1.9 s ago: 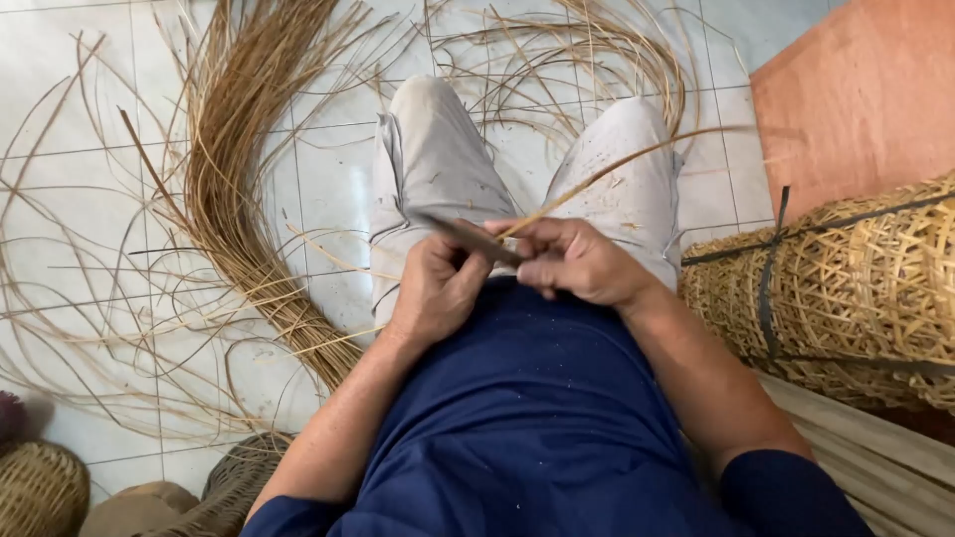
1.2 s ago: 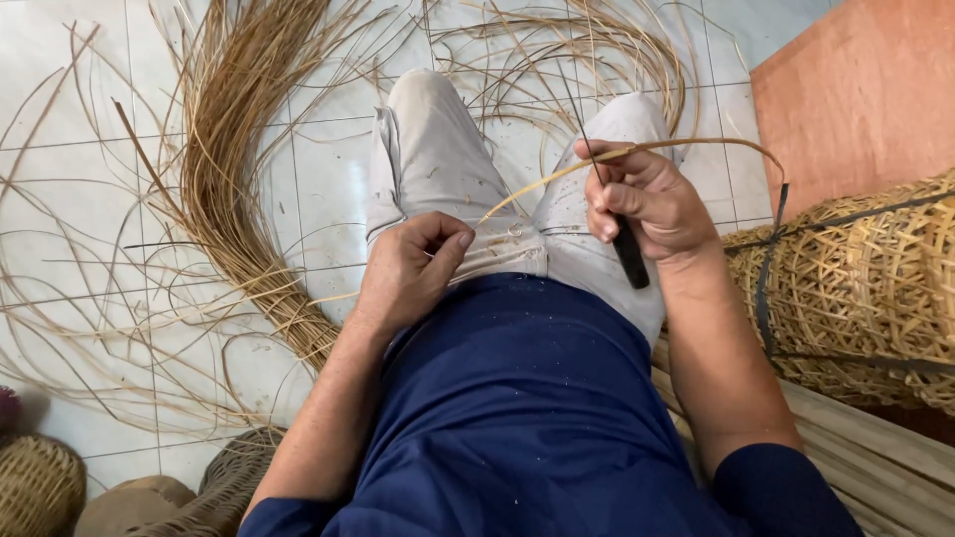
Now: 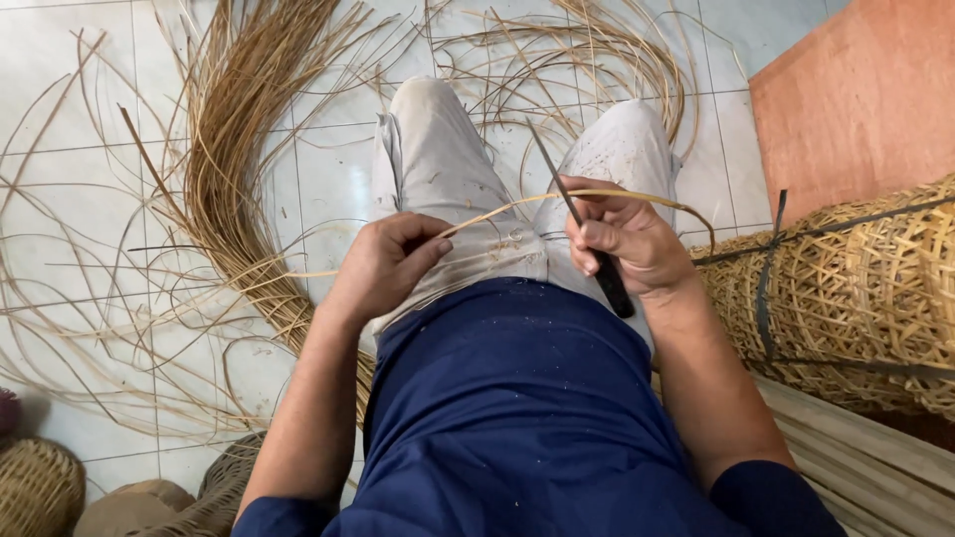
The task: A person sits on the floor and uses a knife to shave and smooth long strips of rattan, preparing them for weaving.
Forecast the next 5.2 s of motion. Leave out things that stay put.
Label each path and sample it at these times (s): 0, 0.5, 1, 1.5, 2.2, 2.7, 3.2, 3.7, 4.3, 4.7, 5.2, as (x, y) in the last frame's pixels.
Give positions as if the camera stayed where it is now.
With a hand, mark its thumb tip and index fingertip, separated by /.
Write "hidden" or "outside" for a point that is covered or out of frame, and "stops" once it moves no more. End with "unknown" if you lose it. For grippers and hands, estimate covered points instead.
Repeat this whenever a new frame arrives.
black-handled knife: (580, 224) (606, 197) (595, 221) (588, 232) (594, 226) (598, 213) (603, 209) (625, 224) (606, 211) (658, 214) (682, 207)
long thin rattan strip: (515, 203) (517, 167) (545, 184) (550, 211) (551, 208) (547, 203) (557, 207) (552, 208) (559, 220) (560, 231) (568, 230)
left hand: (445, 245)/(452, 231) (415, 188)/(415, 184) (477, 243)/(488, 220) (480, 224)/(486, 239) (498, 236)/(501, 219) (498, 255)/(505, 230) (498, 251)/(507, 237) (493, 245)/(492, 217) (501, 260)/(509, 233) (486, 254)/(494, 236) (494, 261)/(499, 246)
right hand: (581, 232)/(561, 182) (611, 222)/(591, 161) (599, 230)/(581, 178) (591, 240)/(570, 196) (595, 235)/(576, 188) (599, 220)/(579, 180) (605, 223)/(584, 180) (633, 256)/(584, 190) (593, 223)/(586, 184) (641, 250)/(631, 221) (675, 239)/(652, 216)

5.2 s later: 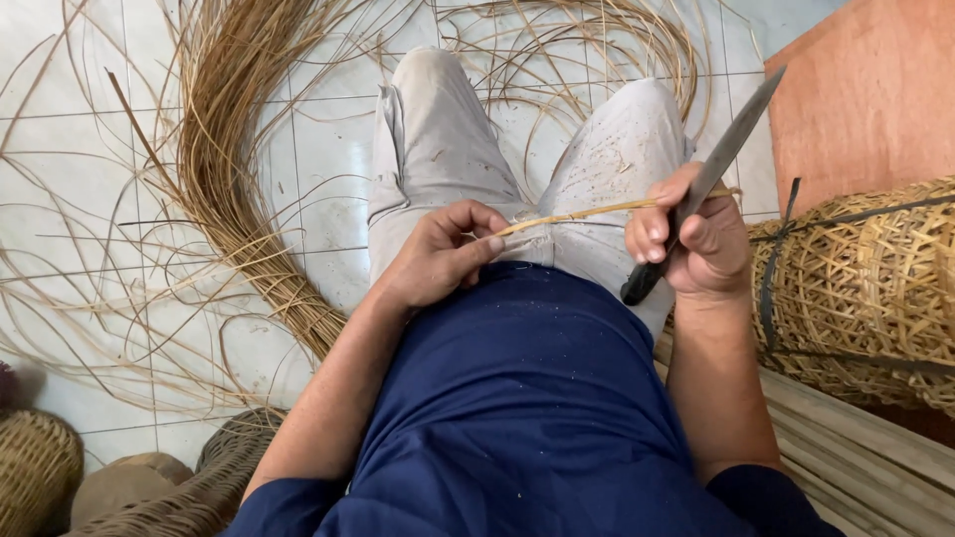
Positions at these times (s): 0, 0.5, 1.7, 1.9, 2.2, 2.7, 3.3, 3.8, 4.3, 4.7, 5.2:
black-handled knife: (697, 194) (701, 201) (607, 200) (609, 206) (604, 212) (556, 233) (556, 252) (538, 251) (530, 254) (585, 209) (537, 249)
long thin rattan strip: (576, 215) (586, 214) (482, 180) (487, 174) (498, 186) (528, 231) (531, 209) (534, 215) (531, 215) (533, 210) (540, 218)
left hand: (498, 245)/(503, 229) (512, 243)/(516, 236) (457, 208)/(480, 190) (458, 208)/(483, 189) (471, 216)/(492, 194) (518, 249)/(523, 197) (510, 232)/(515, 224) (518, 235)/(525, 233) (512, 232)/(515, 231) (496, 242)/(500, 240) (507, 235)/(503, 243)
right hand: (688, 228)/(664, 203) (690, 245)/(662, 198) (607, 223)/(591, 189) (610, 231)/(595, 195) (605, 238)/(588, 201) (555, 248)/(545, 216) (546, 266)/(566, 189) (542, 265)/(528, 206) (535, 267)/(520, 209) (586, 224)/(576, 172) (537, 262)/(518, 214)

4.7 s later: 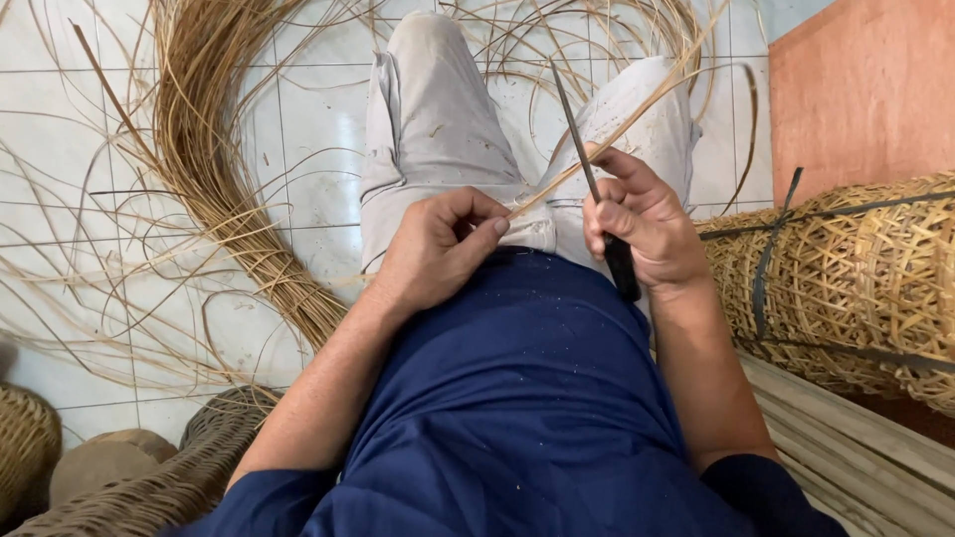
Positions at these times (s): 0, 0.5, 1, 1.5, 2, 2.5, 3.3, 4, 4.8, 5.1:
black-handled knife: (595, 194) (542, 234) (539, 229) (532, 222) (532, 222) (529, 215) (546, 223) (610, 231) (613, 238) (613, 238)
long thin rattan strip: (540, 192) (548, 202) (540, 196) (543, 194) (548, 195) (543, 187) (547, 193) (501, 179) (527, 233) (534, 253)
left hand: (500, 226)/(503, 223) (513, 219)/(507, 227) (536, 225)/(537, 222) (533, 226)/(533, 222) (538, 223)/(537, 227) (526, 213)/(525, 226) (527, 216)/(534, 206) (482, 190)/(483, 180) (516, 247)/(505, 255) (528, 271)/(525, 271)
right hand: (595, 210)/(587, 153) (542, 248)/(524, 196) (540, 247)/(534, 176) (529, 239)/(528, 157) (528, 237)/(534, 154) (524, 229)/(540, 152) (533, 234)/(544, 184) (593, 225)/(596, 208) (525, 234)/(533, 236) (529, 255)/(554, 270)

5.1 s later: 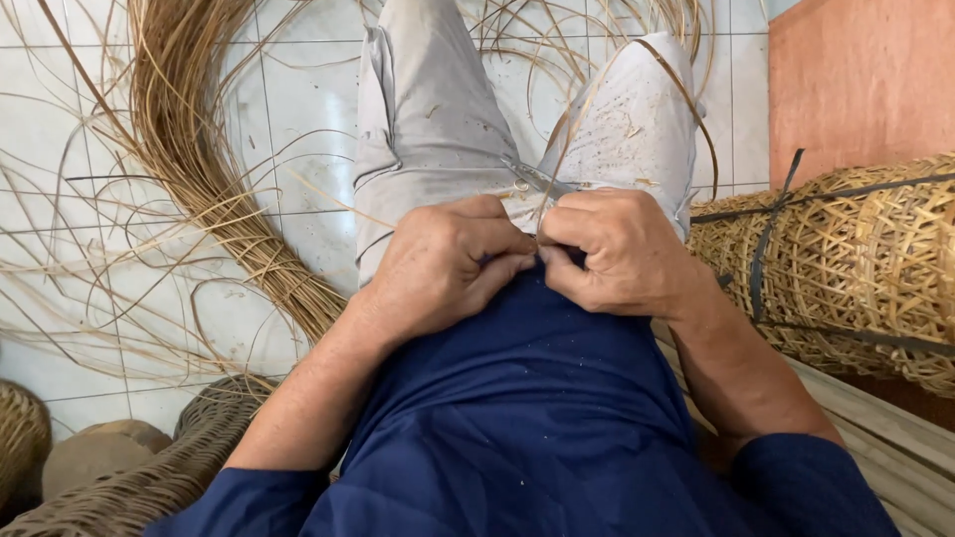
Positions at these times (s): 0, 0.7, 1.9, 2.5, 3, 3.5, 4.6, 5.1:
long thin rattan strip: (537, 242) (550, 275) (526, 235) (546, 243) (562, 235) (568, 240) (583, 251) (572, 246)
left hand: (532, 261)/(529, 260) (535, 291)/(537, 280) (495, 245)/(497, 247) (511, 270)/(504, 273) (526, 257)/(514, 259) (565, 243)/(560, 231) (564, 259)/(565, 253) (534, 250)/(531, 250)
right hand: (532, 243)/(558, 259) (574, 283)/(567, 286) (557, 203)/(543, 226) (630, 162)/(602, 190) (649, 158)/(621, 179) (620, 171)/(592, 190) (654, 172)/(626, 190) (764, 166)/(743, 180)

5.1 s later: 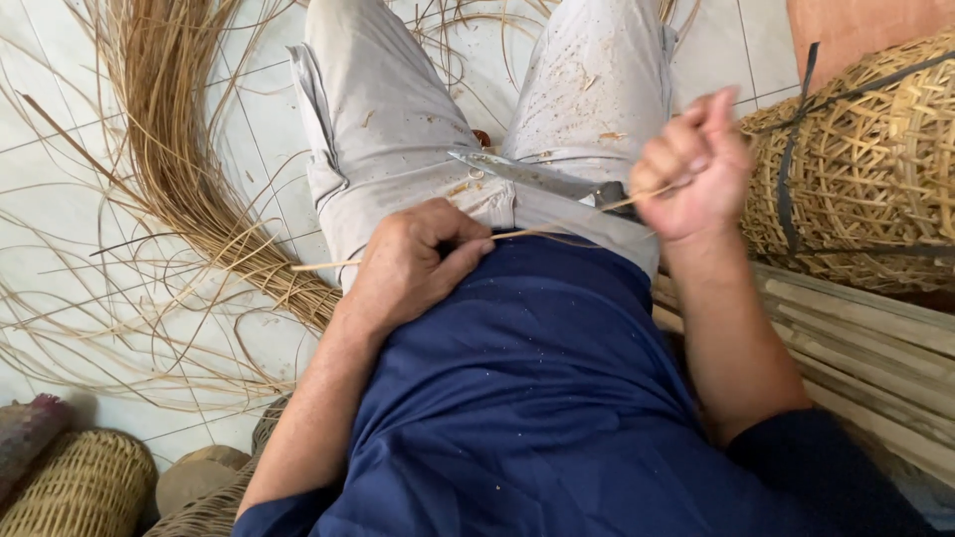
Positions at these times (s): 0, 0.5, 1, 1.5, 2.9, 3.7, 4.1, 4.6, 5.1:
black-handled knife: (591, 194) (591, 194) (591, 194) (591, 194) (629, 240) (487, 196) (481, 209) stops
long thin rattan strip: (530, 231) (511, 233) (484, 241) (478, 225) (470, 174) (460, 164) (459, 184) (452, 178) (462, 182)
left hand: (487, 245)/(485, 245) (453, 246)/(448, 232) (461, 252)/(453, 242) (419, 270)/(421, 257) (445, 221)/(454, 196) (442, 206)/(448, 188) (444, 209)/(455, 210) (428, 214)/(439, 224) (441, 225)/(460, 223)
right hand: (733, 92)/(705, 116) (941, 28)/outside (512, 237)/(496, 228) (546, 177)/(534, 169) (627, 270)/(616, 217) (474, 223)/(445, 154) (467, 233)/(442, 152) (469, 239)/(446, 169) (474, 243)/(469, 164)

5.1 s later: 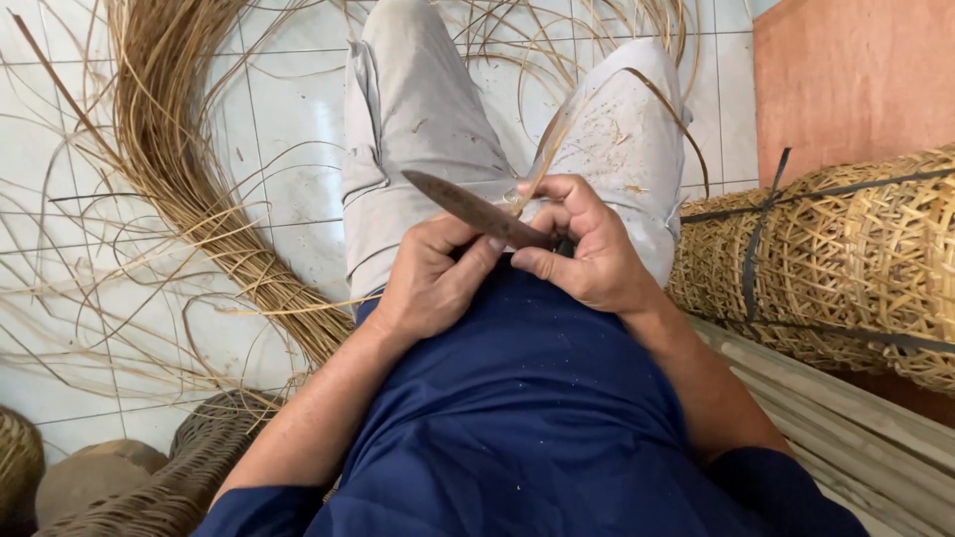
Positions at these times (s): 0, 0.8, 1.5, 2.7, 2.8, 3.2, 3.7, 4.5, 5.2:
black-handled knife: (525, 236) (535, 228) (535, 225) (780, 152) (813, 154) (614, 238) (599, 228) (599, 228) (606, 246)
long thin rattan strip: (522, 200) (522, 198) (514, 193) (470, 178) (469, 177) (484, 171) (523, 211) (529, 228) (503, 202)
left hand: (502, 235)/(519, 236) (515, 225)/(519, 231) (511, 223)/(509, 222) (441, 209)/(444, 194) (440, 204)/(442, 190) (453, 199)/(457, 178) (476, 226)/(486, 220) (468, 223)/(484, 217) (470, 228)/(476, 208)
right hand: (515, 259)/(524, 185) (508, 242)/(501, 178) (509, 244)/(531, 178) (811, 139)/(792, 99) (827, 159)/(812, 120) (584, 250)/(587, 215) (578, 239)/(602, 202) (570, 265)/(583, 259) (606, 263)/(600, 227)

